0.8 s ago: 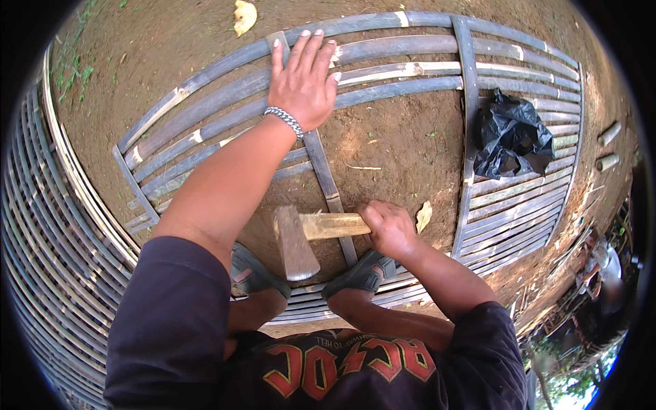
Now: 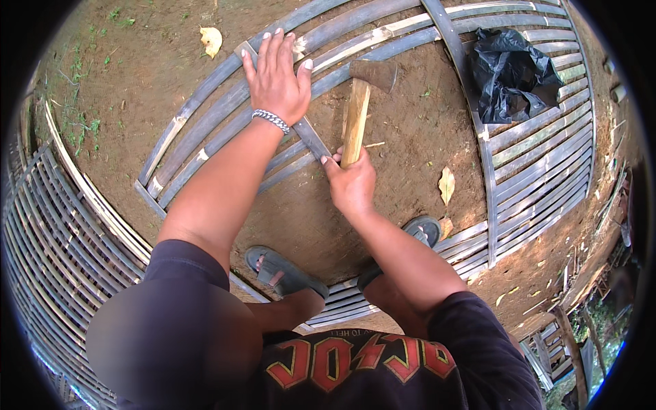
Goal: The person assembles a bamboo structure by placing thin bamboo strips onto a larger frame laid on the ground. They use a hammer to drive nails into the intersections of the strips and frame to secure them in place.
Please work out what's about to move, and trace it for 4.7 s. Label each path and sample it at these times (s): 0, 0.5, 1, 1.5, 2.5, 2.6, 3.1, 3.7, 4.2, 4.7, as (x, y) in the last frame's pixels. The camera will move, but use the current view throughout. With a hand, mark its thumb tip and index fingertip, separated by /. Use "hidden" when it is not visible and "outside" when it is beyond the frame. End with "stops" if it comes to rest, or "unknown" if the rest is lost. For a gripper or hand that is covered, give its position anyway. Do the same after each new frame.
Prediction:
hatchet with wooden handle: (359, 105) (343, 100) (339, 98) (339, 98) (342, 98) (342, 97) (348, 98) (371, 164) (358, 188) (361, 155)
left hand: (307, 64)/(290, 36) (282, 166)/(277, 154) (281, 162)/(278, 153) (284, 160)/(279, 150) (283, 161)/(279, 150) (283, 161)/(280, 151) (305, 78)/(299, 52) (313, 73)/(314, 49) stops
right hand: (325, 156)/(340, 151) (322, 159)/(339, 148) (321, 159)/(340, 145) (324, 158)/(338, 147) (324, 157)/(344, 145) (324, 158)/(344, 144) (326, 158)/(344, 148) (375, 190)/(376, 175) (402, 188)/(391, 175) (411, 165)/(394, 152)

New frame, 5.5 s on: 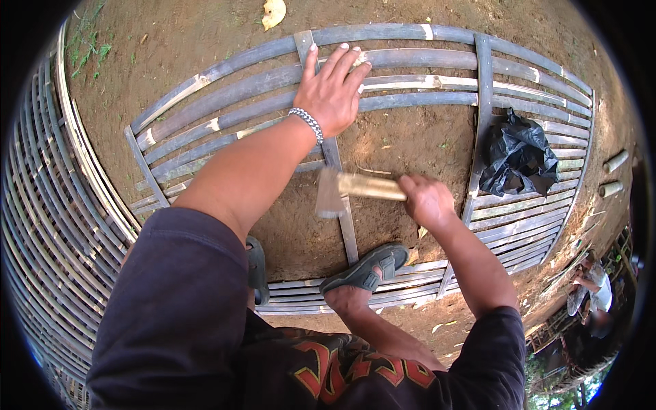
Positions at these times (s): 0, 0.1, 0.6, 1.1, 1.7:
hatchet with wooden handle: (356, 187) (348, 235) (354, 195) (361, 174) (430, 174)
left hand: (355, 90)/(367, 67) (356, 89)/(366, 65) (356, 88)/(366, 64) (361, 87)/(369, 62) (278, 144)/(282, 120)
right hand: (405, 200)/(398, 194) (402, 199)/(395, 193) (409, 187)/(403, 176) (409, 199)/(407, 189) (404, 200)/(429, 184)

